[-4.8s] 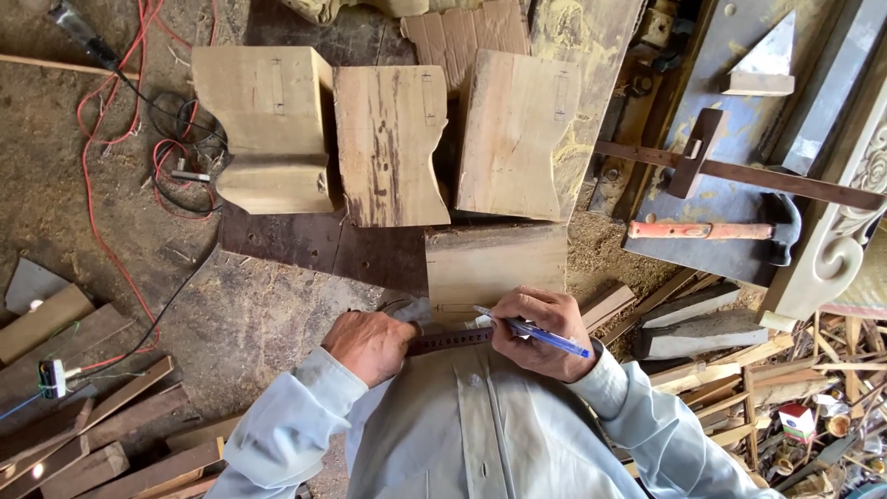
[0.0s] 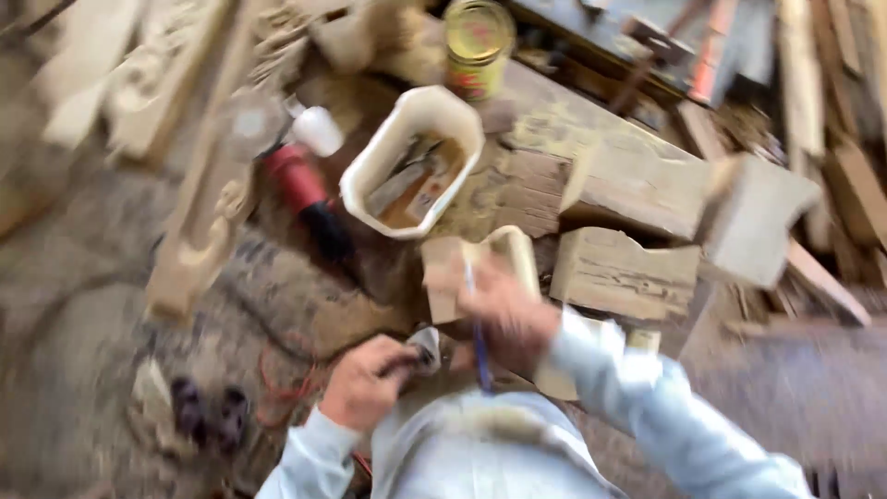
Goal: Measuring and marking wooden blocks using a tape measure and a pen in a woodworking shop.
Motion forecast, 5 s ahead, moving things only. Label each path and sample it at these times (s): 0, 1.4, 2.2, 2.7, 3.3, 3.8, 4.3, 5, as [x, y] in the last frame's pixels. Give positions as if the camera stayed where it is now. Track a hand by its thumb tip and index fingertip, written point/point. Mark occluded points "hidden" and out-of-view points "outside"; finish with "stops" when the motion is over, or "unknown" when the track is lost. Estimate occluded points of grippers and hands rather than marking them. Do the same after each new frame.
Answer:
blue ballpoint pen: [478, 340] [503, 299] [530, 267] [523, 271] [524, 275] [523, 274] [514, 284] [486, 284]
blue tape measure: [420, 355] [435, 293] [437, 297] [439, 293] [439, 292] [437, 293] [435, 295] [428, 293]
left hand: [410, 364]/[419, 356] [404, 287]/[389, 304] [419, 284]/[398, 300] [421, 278]/[400, 297] [419, 279]/[402, 298] [419, 281]/[401, 299] stops
right hand: [472, 298]/[477, 272] [485, 280]/[497, 298] [491, 251]/[477, 248] [485, 260]/[481, 258] [484, 262]/[480, 261] [481, 263]/[480, 263] [475, 273]/[475, 273] [448, 275]/[445, 272]

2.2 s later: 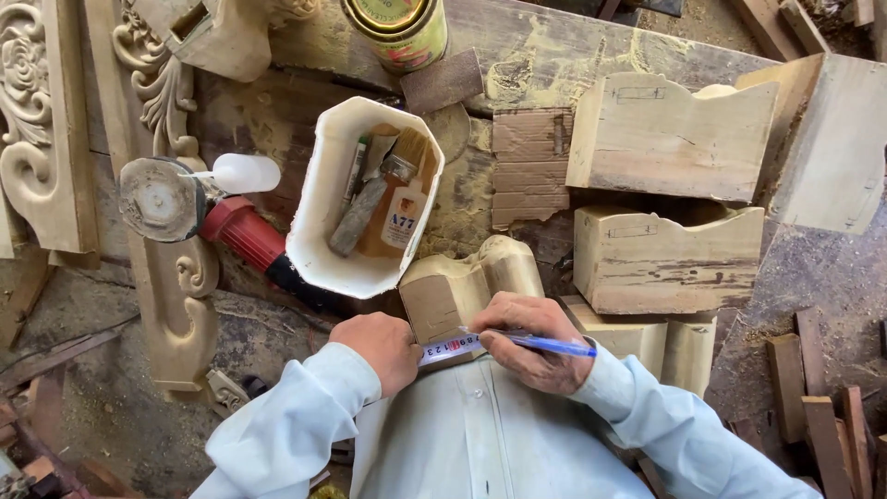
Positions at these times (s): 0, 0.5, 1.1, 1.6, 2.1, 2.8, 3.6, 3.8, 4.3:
blue ballpoint pen: [538, 341] [531, 335] [534, 341] [531, 339] [524, 347] [489, 359] [484, 347] [487, 350] [481, 354]
blue tape measure: [441, 351] [442, 346] [441, 346] [439, 346] [438, 347] [429, 350] [431, 356] [427, 374] [413, 391]
left hand: [416, 344]/[398, 365] [416, 337]/[399, 364] [414, 341]/[402, 363] [415, 341]/[401, 363] [414, 339]/[394, 367] [410, 341]/[394, 366] [401, 353]/[395, 367] [399, 370]/[384, 393] [381, 398]/[364, 420]
right hand: [484, 331]/[466, 327] [481, 329]/[475, 329] [481, 332]/[475, 334] [477, 334]/[476, 337] [473, 340]/[473, 343] [441, 355]/[437, 354] [436, 344]/[433, 345] [441, 349]/[438, 350] [440, 353]/[441, 354]

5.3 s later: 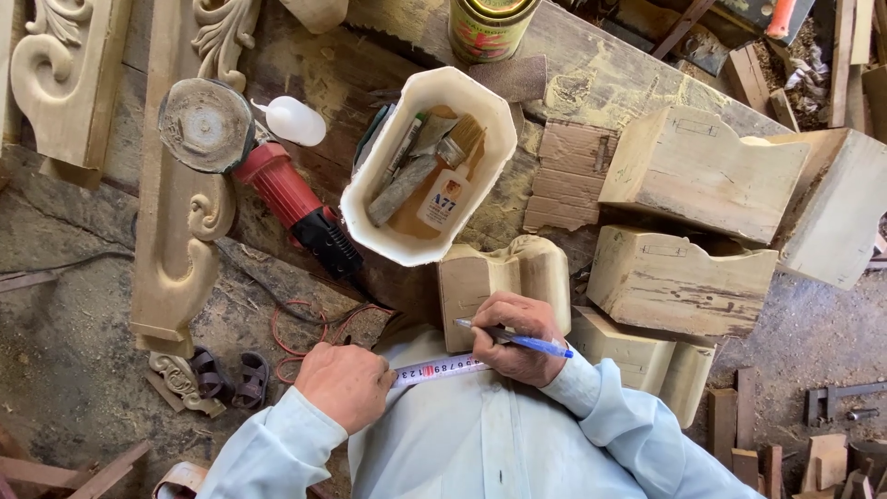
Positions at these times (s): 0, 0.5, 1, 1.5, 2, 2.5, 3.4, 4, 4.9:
blue ballpoint pen: [518, 340] [519, 343] [518, 346] [557, 343] [557, 343] [557, 343] [557, 348] stops
blue tape measure: [423, 371] [422, 373] [423, 372] [431, 373] [431, 374] [432, 374] [432, 374] [432, 376] [424, 396]
left hand: [389, 370]/[365, 391] [390, 371]/[366, 391] [392, 371]/[365, 390] [390, 372]/[362, 395] [392, 373]/[363, 396] [394, 373]/[363, 396] [397, 373]/[366, 393] [394, 376]/[363, 398] [386, 397]/[352, 419]
right hand: [477, 333]/[480, 333] [476, 336]/[480, 337] [478, 336]/[480, 337] [511, 329]/[515, 331] [515, 331]/[516, 331] [515, 329]/[519, 331] [515, 332]/[517, 335] stops

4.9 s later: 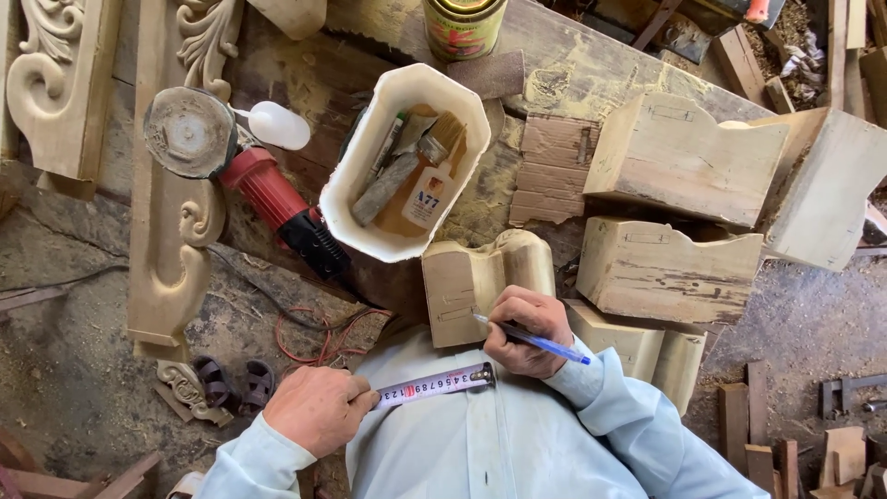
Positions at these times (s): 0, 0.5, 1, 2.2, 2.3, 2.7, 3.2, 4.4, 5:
blue ballpoint pen: [534, 340] [531, 349] [487, 325] [480, 332] [486, 348] [454, 406] [568, 354] [557, 379] [585, 422]
blue tape measure: [413, 391] [334, 421] [337, 402] [362, 388] [355, 386] [357, 359] [373, 360] [386, 331] [414, 373]
carved wooden furniture foot block: [485, 283] [485, 283] [467, 288] [480, 266] [486, 272] [477, 300] [475, 316] [464, 321] [471, 296]
left hand: [375, 393]/[341, 415] [357, 397]/[356, 412] [349, 366]/[367, 381] [380, 358]/[395, 370] [368, 358]/[387, 369] [364, 329]/[382, 345] [388, 322]/[399, 341] [405, 320]/[409, 325] [391, 359]/[370, 371]
right hand: [494, 326]/[497, 326] [479, 356]/[501, 326] [465, 340]/[471, 301] [460, 319]/[480, 289] [458, 325]/[490, 308] [438, 353]/[462, 371] [531, 316]/[537, 349] [530, 324]/[528, 361] [585, 404]/[555, 376]

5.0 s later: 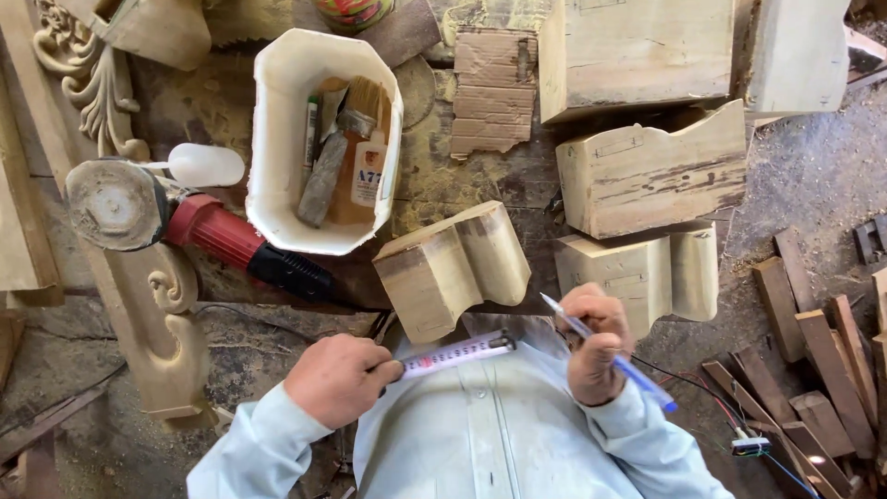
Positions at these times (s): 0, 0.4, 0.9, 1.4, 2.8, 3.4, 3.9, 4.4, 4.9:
blue ballpoint pen: [610, 355] [540, 356] [537, 332] [468, 286] [528, 374] [558, 393] [476, 307] [547, 366] [531, 351]
blue tape measure: [427, 362] [431, 338] [373, 401] [341, 403] outside outside [385, 435] [441, 342] [440, 345]
carved wooden furniture foot block: [452, 270] [452, 270] [452, 270] [424, 290] [471, 445] [461, 437] [431, 293] [452, 275] [452, 275]
left hand: [398, 356]/[383, 375] [402, 336]/[380, 360] [370, 386]/[359, 413] [331, 361]/[361, 376] outside outside [388, 421]/[386, 442] [410, 343]/[394, 366] [402, 342]/[393, 368]
right hand: [602, 337]/[566, 318] [492, 337]/[480, 326] [474, 337]/[499, 309] [472, 315]/[449, 273] [460, 412]/[424, 332] [515, 451]/[452, 368] [465, 334]/[450, 287] [486, 355]/[471, 344] [478, 343]/[459, 331]

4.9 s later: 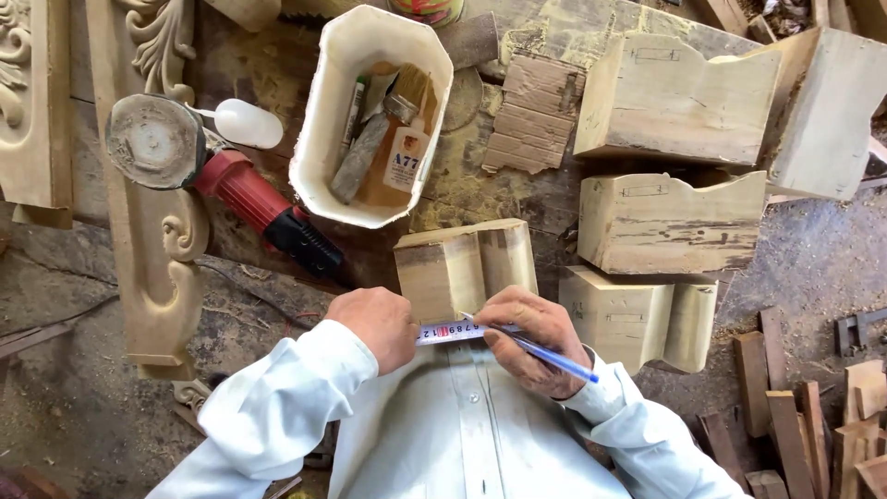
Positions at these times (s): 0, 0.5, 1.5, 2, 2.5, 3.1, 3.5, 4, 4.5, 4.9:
blue ballpoint pen: [535, 349] [527, 348] [519, 339] [517, 338] [487, 347] [476, 345] [475, 345] [483, 335] [478, 342] [479, 342]
blue tape measure: [441, 333] [439, 332] [439, 332] [438, 331] [427, 333] [421, 333] [421, 332] [423, 370] [405, 366] [407, 363]
left hand: [406, 323]/[392, 346] [404, 323]/[392, 343] [401, 328]/[392, 342] [400, 329]/[392, 343] [401, 328]/[394, 341] [398, 331]/[391, 340] [400, 330]/[391, 339] [394, 364]/[385, 373] [376, 367]/[377, 372] [379, 366]/[377, 372]
right hand: [487, 332]/[470, 317] [473, 335]/[477, 331] [470, 328]/[477, 333] [467, 330]/[474, 334] [432, 337]/[439, 340] [427, 333]/[434, 338] [425, 335]/[432, 340] [431, 329]/[438, 332] stops

